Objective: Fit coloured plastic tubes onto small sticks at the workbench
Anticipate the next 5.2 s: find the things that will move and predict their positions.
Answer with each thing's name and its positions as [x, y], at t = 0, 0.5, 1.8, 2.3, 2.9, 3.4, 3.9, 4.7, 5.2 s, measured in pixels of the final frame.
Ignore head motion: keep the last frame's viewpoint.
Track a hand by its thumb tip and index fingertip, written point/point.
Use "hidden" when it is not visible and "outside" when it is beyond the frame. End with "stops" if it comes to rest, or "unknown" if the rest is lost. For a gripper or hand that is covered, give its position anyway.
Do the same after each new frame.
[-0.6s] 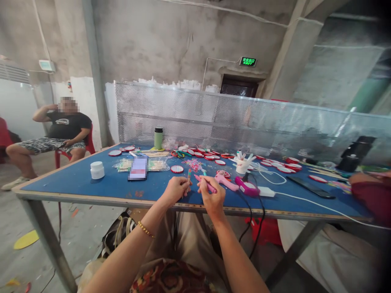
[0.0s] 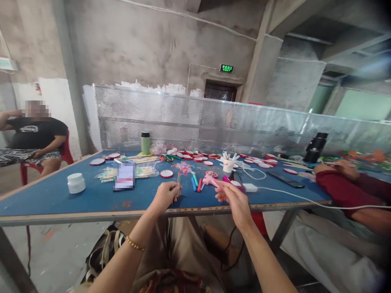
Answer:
pink marker-like tube: [213, 182] [197, 171] [178, 180] [185, 180] stops
blue marker-like tube: [195, 180] [195, 180] [195, 180] [195, 180] [195, 180] [195, 180] [191, 183] [229, 169] [205, 164]
right hand: [223, 186]/[217, 182] [206, 175]/[204, 175] [185, 179]/[186, 176] [204, 167]/[205, 171] [201, 183]/[201, 187] [199, 184]/[197, 188] [195, 187]/[191, 188] [233, 163]/[236, 163] [212, 158]/[209, 171]

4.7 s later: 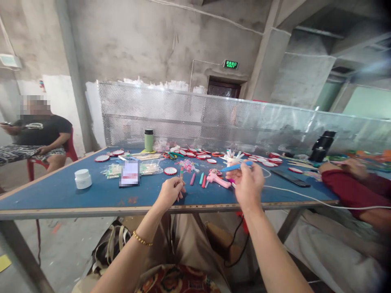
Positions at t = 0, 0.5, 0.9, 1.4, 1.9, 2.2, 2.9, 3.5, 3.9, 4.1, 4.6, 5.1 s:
blue marker-like tube: [237, 167] [212, 162] [207, 176] [204, 183] [199, 188] stops
left hand: [183, 184]/[185, 187] [186, 183]/[188, 186] [185, 185]/[185, 192] [187, 185]/[186, 194] stops
right hand: [240, 161]/[242, 162] [218, 156]/[215, 169] [213, 167]/[206, 169] [197, 177]/[195, 179] [193, 183]/[190, 185] stops

